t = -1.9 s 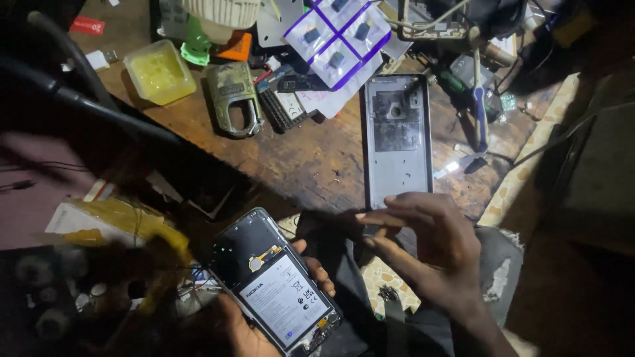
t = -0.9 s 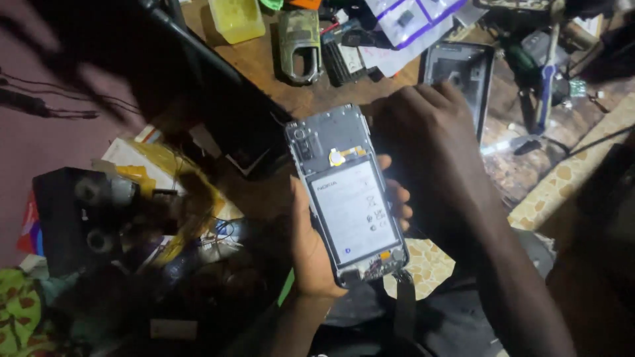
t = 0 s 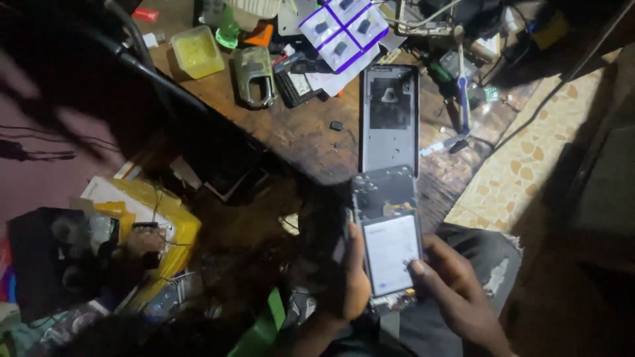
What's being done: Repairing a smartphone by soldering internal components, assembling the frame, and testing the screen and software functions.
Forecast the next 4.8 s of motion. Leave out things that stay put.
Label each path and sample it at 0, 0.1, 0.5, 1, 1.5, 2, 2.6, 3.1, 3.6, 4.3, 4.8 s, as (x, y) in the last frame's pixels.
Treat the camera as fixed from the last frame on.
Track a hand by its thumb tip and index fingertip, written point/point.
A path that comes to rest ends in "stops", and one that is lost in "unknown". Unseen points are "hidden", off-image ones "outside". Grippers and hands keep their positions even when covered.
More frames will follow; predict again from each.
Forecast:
opened Nokia smartphone: (389, 240) (403, 243) (410, 172) (391, 137) (386, 139) (380, 133) stops
left hand: (355, 232)/(350, 215) (363, 235)/(366, 218) (357, 214)/(359, 192) (376, 196)/(374, 180) (379, 176)/(376, 177) (371, 175)/(376, 174) (366, 177)/(369, 168) (364, 168)/(369, 165) (366, 185)/(372, 174) (332, 143)/(335, 122) (338, 132)/(339, 123)
right hand: (416, 263)/(401, 250) (428, 264)/(412, 253) (432, 196)/(420, 179) (410, 157)/(400, 144) (403, 157)/(408, 132) (402, 160)/(414, 136) (402, 159)/(411, 138) (403, 166)/(412, 145) (458, 151)/(468, 134) (441, 173)/(448, 159) (440, 170)/(448, 160)

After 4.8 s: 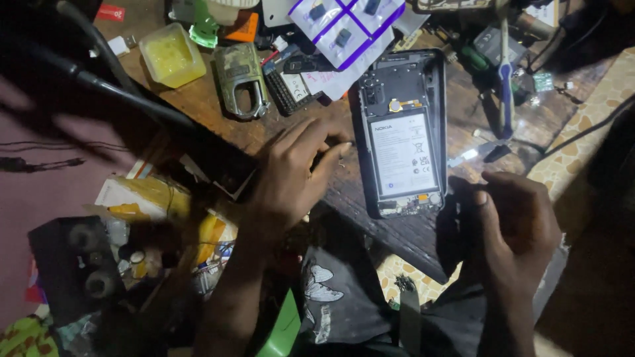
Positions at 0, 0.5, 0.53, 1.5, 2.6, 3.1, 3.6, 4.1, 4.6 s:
soldering iron with red light: hidden hidden hidden hidden (506, 313) (447, 297) (443, 292) (442, 300) (442, 290)
left hand: (348, 151)/(349, 142) (374, 210)/(376, 202) (374, 209)/(376, 202) (388, 223)/(394, 210) (378, 216)/(376, 214) stops
right hand: (479, 193)/(490, 178) (478, 196)/(488, 183) (477, 196)/(487, 183) outside (501, 308)/(503, 294) (457, 309)/(443, 297) (478, 302)/(452, 301) (441, 311)/(459, 297) (484, 308)/(453, 288)

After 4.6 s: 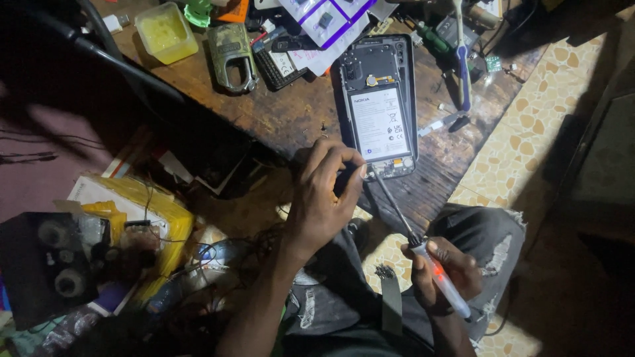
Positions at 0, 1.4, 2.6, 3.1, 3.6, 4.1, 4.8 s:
soldering iron with red light: (420, 250) (422, 254) (422, 251) (423, 250) (425, 253) (436, 259) (483, 256)
left hand: (361, 168)/(360, 164) (358, 164)/(357, 161) (360, 164)/(358, 161) (360, 162)/(357, 161) (360, 161)/(358, 160) (356, 161)/(355, 161) (312, 122)/(312, 117)
right hand: (457, 261)/(430, 247) (435, 251)/(410, 250) (425, 259)/(436, 247) (427, 258)/(437, 248) (443, 249)/(413, 252) (449, 256)/(411, 258) (493, 267)/(502, 256)

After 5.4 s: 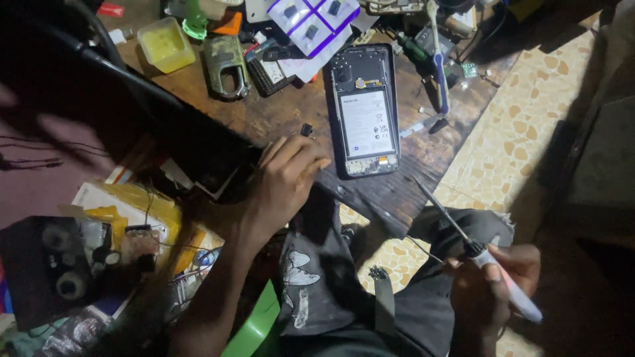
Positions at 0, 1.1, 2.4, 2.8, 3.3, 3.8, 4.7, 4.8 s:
soldering iron with red light: (480, 256) (495, 214) (489, 152) (480, 110) (481, 118) (482, 135) (468, 123) (468, 120)
left hand: (326, 161)/(328, 160) (349, 148)/(361, 140) (373, 157)/(369, 160) (371, 157)/(368, 159) (374, 162)/(371, 165) (374, 164)/(368, 162) (369, 159)/(364, 158) (368, 157)/(363, 159)
right hand: (493, 264)/(496, 258) (506, 223)/(508, 213) (496, 168)/(505, 145) (501, 105)/(492, 100) (501, 113)/(494, 109) (502, 134)/(491, 120) (479, 120)/(477, 114) (476, 120)/(475, 113)

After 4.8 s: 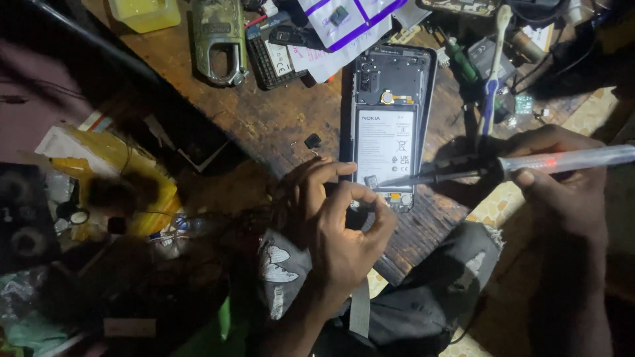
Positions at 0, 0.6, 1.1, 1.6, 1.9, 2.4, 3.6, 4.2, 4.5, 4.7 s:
opened Nokia smartphone: (386, 134) (385, 137) (386, 147) stops
left hand: (375, 201)/(369, 204) (378, 208)/(370, 209) (372, 215)/(367, 216) (372, 214)/(370, 218) (373, 214)/(368, 216) (370, 215)/(366, 218) (370, 213)/(366, 214) stops
right hand: (514, 173)/(512, 160) (510, 174)/(508, 164) (508, 175)/(504, 166) (510, 179)/(504, 168) (510, 179)/(504, 166) (507, 179)/(502, 166) (505, 180)/(499, 165) (505, 178)/(500, 165) (518, 178)/(511, 165) (519, 177)/(512, 163)

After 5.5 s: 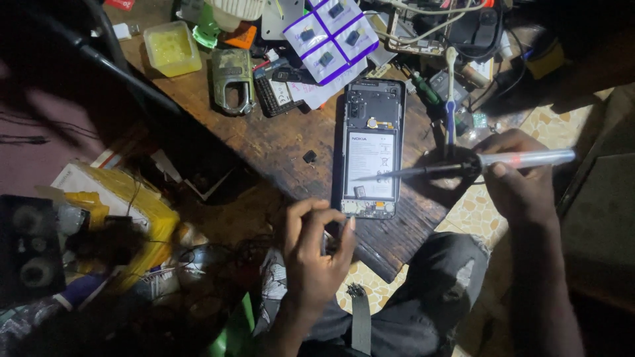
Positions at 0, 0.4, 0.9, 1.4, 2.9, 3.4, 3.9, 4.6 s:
soldering iron with red light: (474, 164) (487, 193) (467, 215) (418, 171) (415, 171) (390, 166) (396, 158) (500, 170)
small rectangular phone speaker: (359, 191) (359, 191) (362, 196) (365, 193) (376, 193) hidden hidden (375, 195)
left hand: (351, 222)/(341, 216) (363, 209)/(360, 207) (368, 210)/(358, 213) (370, 223)/(363, 222) (374, 218)/(370, 215) (376, 213)/(367, 213) (369, 216)/(364, 212) (370, 212)/(367, 212)
right hand: (493, 171)/(489, 162) (502, 208)/(500, 187) (484, 230)/(483, 204) (411, 212)/(419, 195) (412, 198)/(400, 183) (380, 208)/(378, 188) (384, 195)/(385, 184) (523, 181)/(516, 164)

